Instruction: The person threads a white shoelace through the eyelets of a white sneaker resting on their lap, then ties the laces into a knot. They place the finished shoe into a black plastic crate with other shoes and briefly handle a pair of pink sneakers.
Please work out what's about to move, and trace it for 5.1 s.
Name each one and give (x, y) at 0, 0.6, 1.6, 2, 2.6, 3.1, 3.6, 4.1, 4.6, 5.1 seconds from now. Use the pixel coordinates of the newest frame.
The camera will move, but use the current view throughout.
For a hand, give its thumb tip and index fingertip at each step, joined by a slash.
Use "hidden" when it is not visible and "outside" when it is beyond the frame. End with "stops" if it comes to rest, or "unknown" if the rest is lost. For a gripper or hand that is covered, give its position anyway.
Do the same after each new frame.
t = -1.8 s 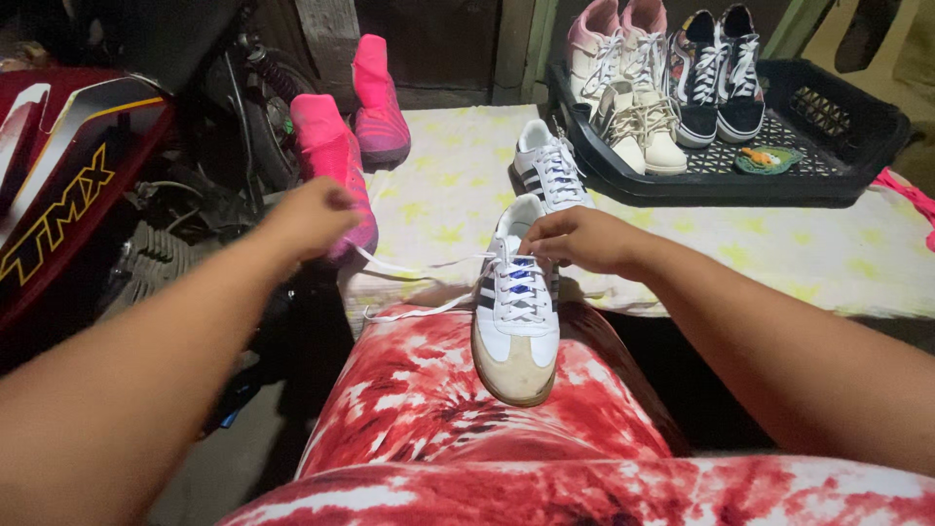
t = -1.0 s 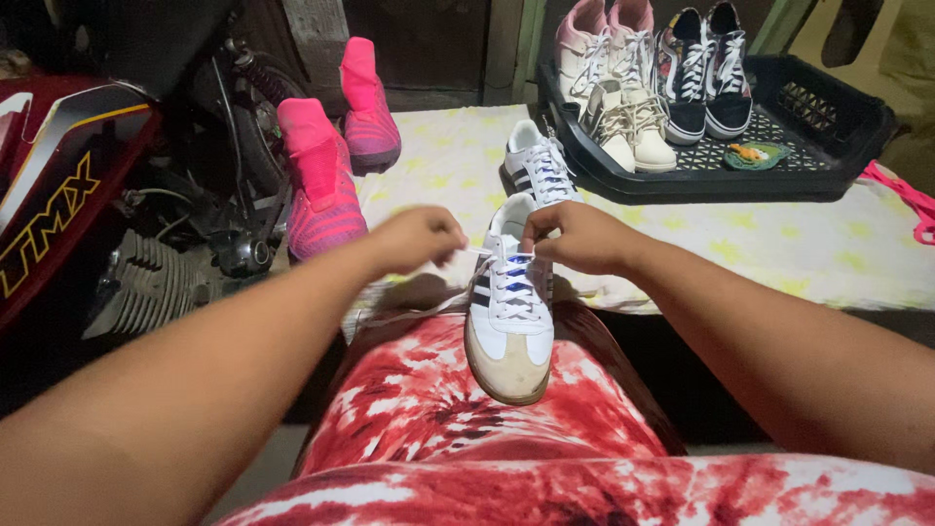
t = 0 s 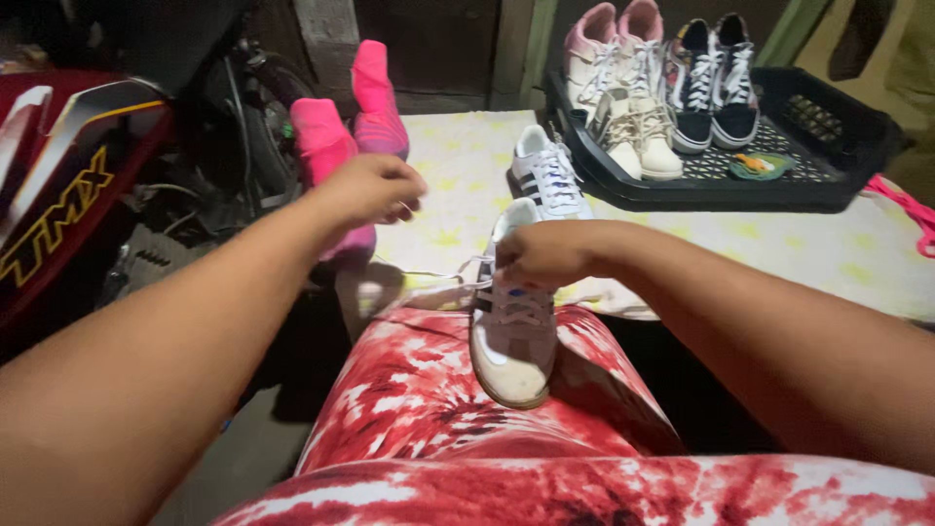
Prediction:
white sneaker with black stripes: (514, 311) (518, 315) (517, 312) (517, 312) (517, 312) (517, 312) (519, 326) stops
white shoelace: (497, 285) (531, 258) (523, 251) (519, 250) (516, 254) (516, 264) (521, 296) (527, 305) stops
left hand: (421, 189)/(422, 191) (511, 258)/(520, 254) (492, 199)/(495, 199) (513, 209)/(516, 234) (525, 191)/(534, 217) (535, 204)/(540, 221) (519, 263)/(515, 260) (527, 283)/(526, 283) (531, 285)/(536, 287) (537, 284)/(535, 289)
right hand: (497, 285)/(508, 285) outside/(696, 25) (601, 203)/(590, 207) (590, 182)/(595, 175) (576, 189)/(591, 179) (557, 216)/(551, 206) (552, 274)/(532, 261) (560, 278)/(545, 267) (567, 288)/(558, 279) (565, 285)/(569, 286)

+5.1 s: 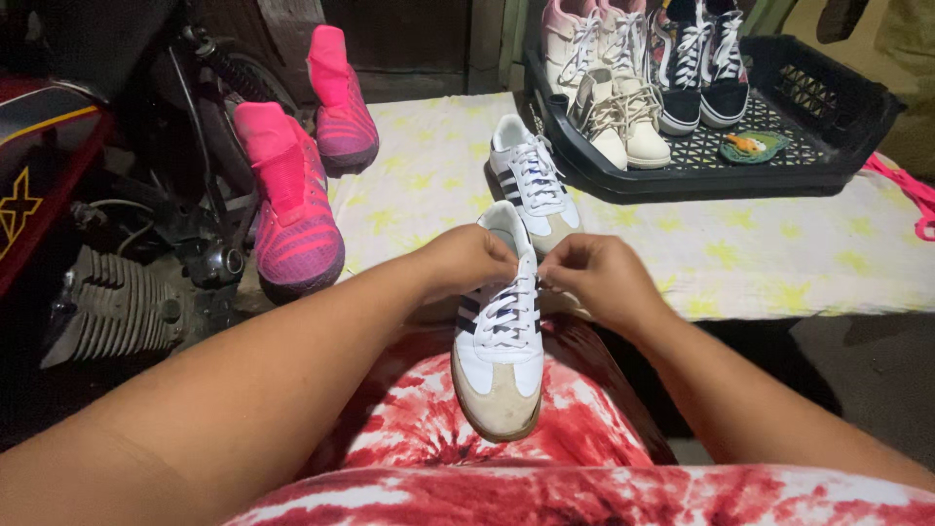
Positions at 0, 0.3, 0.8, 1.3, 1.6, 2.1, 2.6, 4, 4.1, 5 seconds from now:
white shoelace: (507, 300) (519, 276) (525, 264) (520, 265) (528, 264) (518, 259) (519, 267) (502, 275) (502, 276) (502, 296)
left hand: (517, 275)/(515, 280) (504, 264)/(499, 269) (483, 243)/(487, 234) (481, 221)/(480, 205) (519, 250)/(522, 234) (554, 112)/(546, 135) (459, 131)/(463, 142) (451, 247)/(450, 253) (452, 245)/(453, 252) (489, 264)/(473, 267)
right hand: (545, 275)/(549, 276) (647, 228)/(647, 232) (767, 130)/(773, 129) (741, 42)/(762, 42) (686, 2)/(698, 11) (541, 231)/(520, 216) (575, 92)/(543, 106) (625, 123)/(621, 134) (602, 127)/(596, 134) (507, 259)/(505, 255)

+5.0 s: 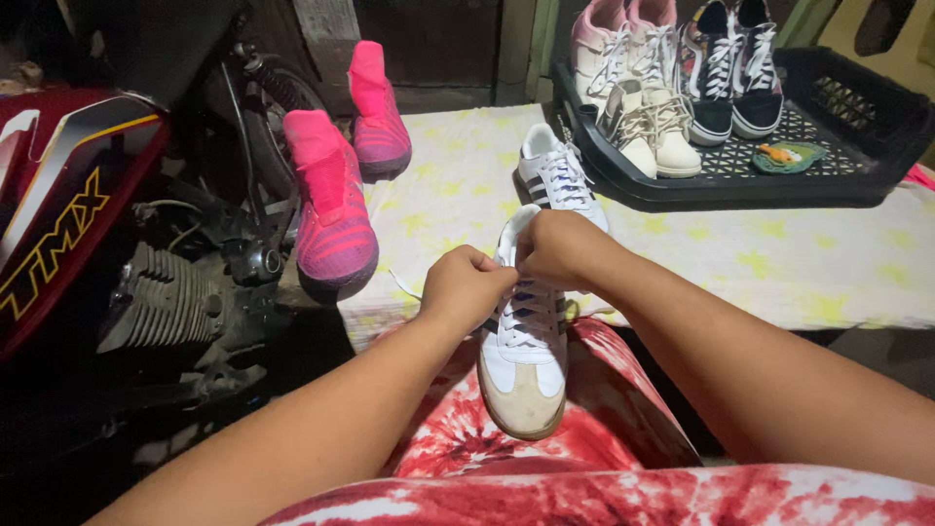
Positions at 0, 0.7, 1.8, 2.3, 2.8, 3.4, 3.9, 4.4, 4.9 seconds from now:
white shoelace: (523, 307) (517, 302) (510, 294) (514, 291) (506, 284) (511, 262) (514, 269) (516, 293) (516, 295)
left hand: (511, 275)/(495, 278) (495, 267)/(491, 270) (438, 258)/(429, 253) (484, 278)/(475, 262) (456, 244)/(461, 243) (541, 162)/(555, 150) (545, 199)/(544, 214) (512, 264)/(499, 259) (519, 244)/(516, 254)
right hand: (529, 270)/(527, 267) (520, 270)/(519, 271) (559, 240)/(541, 239) (552, 244)/(539, 246) (551, 246)/(545, 239) (568, 148)/(560, 143) (575, 196)/(564, 193) (541, 270)/(532, 260) (534, 257)/(529, 257)

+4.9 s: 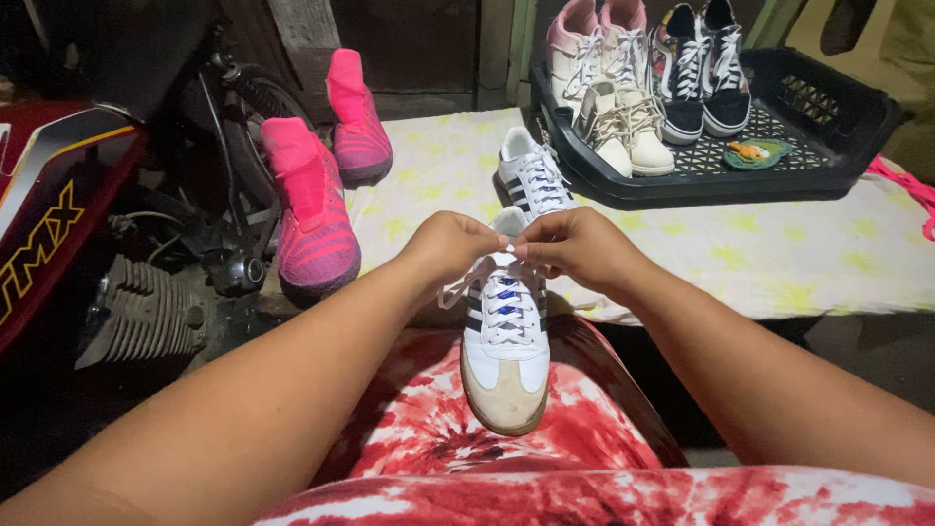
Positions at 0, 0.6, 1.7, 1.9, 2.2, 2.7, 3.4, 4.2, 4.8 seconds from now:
white sneaker with black stripes: (505, 327) (505, 325) (503, 327) (503, 326) (505, 329) (508, 324) (504, 320) (528, 296) (531, 315)
white shoelace: (504, 292) (505, 290) (506, 301) (507, 300) (510, 303) (516, 291) (513, 278) (532, 260) (527, 260)
left hand: (506, 242)/(503, 251) (505, 248)/(497, 250) (510, 266)/(500, 276) (515, 264)/(513, 272) (521, 267)/(528, 275) (516, 257)/(503, 274) (475, 285)/(469, 277) (426, 200)/(435, 217) (541, 186)/(553, 193)
right hand: (521, 254)/(516, 254) (532, 236)/(531, 244) (537, 282)/(538, 274) (537, 281)/(539, 272) (538, 277)/(538, 276) (570, 256)/(575, 261) (661, 152)/(678, 159) (764, 137)/(775, 135) (555, 108)/(540, 110)

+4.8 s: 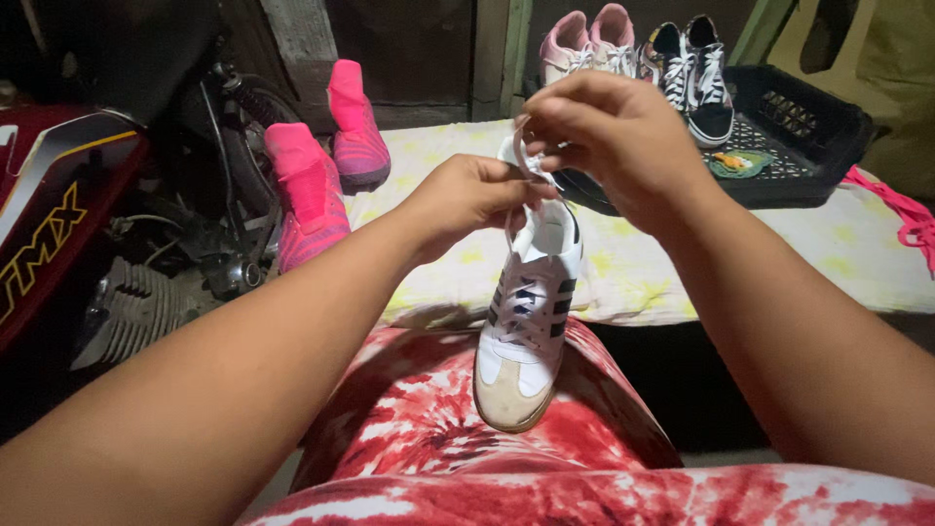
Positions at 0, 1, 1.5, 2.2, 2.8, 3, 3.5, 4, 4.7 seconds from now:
white sneaker with black stripes: (526, 317) (477, 330) (476, 326) (476, 324) (474, 324) (477, 325) (477, 326) (477, 332) (482, 337)
white shoelace: (523, 263) (476, 274) (476, 276) (478, 292) (476, 289) (477, 290) (477, 291) (476, 293) (485, 303)
left hand: (537, 191)/(548, 198) (480, 219)/(472, 236) (488, 231)/(483, 214) (389, 238)/(392, 236) (455, 288)/(445, 275) (447, 278)/(442, 269) (458, 262)/(452, 278) (451, 249)/(467, 257) (468, 259)/(478, 259)
right hand: (551, 116)/(536, 118) (501, 219)/(501, 217) (500, 235)/(501, 231) (551, 233)/(557, 236) (491, 269)/(490, 258) (494, 261)/(499, 252) (493, 272)/(498, 263) (489, 280)/(499, 271) (514, 285)/(517, 288)

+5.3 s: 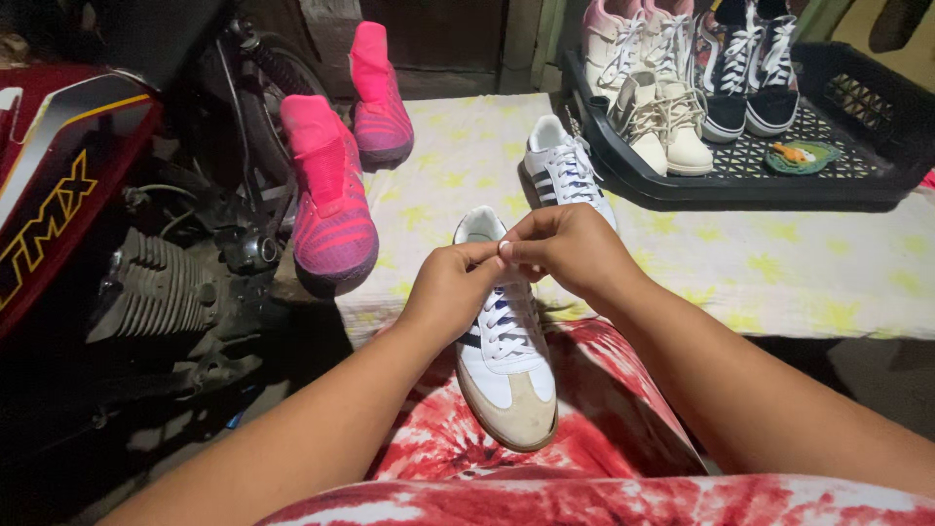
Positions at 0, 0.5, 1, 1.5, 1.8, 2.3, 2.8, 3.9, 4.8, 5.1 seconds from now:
white sneaker with black stripes: (503, 333) (500, 333) (499, 332) (500, 332) (503, 334) (502, 331) (504, 329) (508, 312) (488, 239) (488, 239)
white sneaker with black stripes: (565, 178) (565, 178) (565, 178) (565, 178) (565, 178) (565, 178) (565, 178) (571, 189) (566, 235) (566, 235)
white shoelace: (504, 301) (504, 294) (501, 294) (503, 302) (506, 304) (505, 299) (506, 288) (509, 273) (492, 213) (492, 213)
left hand: (506, 260)/(518, 255) (496, 260)/(505, 268) (488, 257)/(496, 256) (493, 262)/(488, 256) (489, 259)/(489, 248) (493, 269)/(490, 259) (471, 280)/(463, 268) (499, 239)/(498, 247) (455, 164)/(458, 163) (429, 261)/(432, 266)
right hand: (501, 248)/(503, 254) (522, 247)/(513, 236) (516, 248)/(519, 250) (492, 262)/(508, 253) (495, 260)/(490, 235) (512, 249)/(506, 243) (532, 250)/(529, 237) (582, 230)/(594, 236) (624, 269)/(624, 281) (618, 176)/(611, 172)

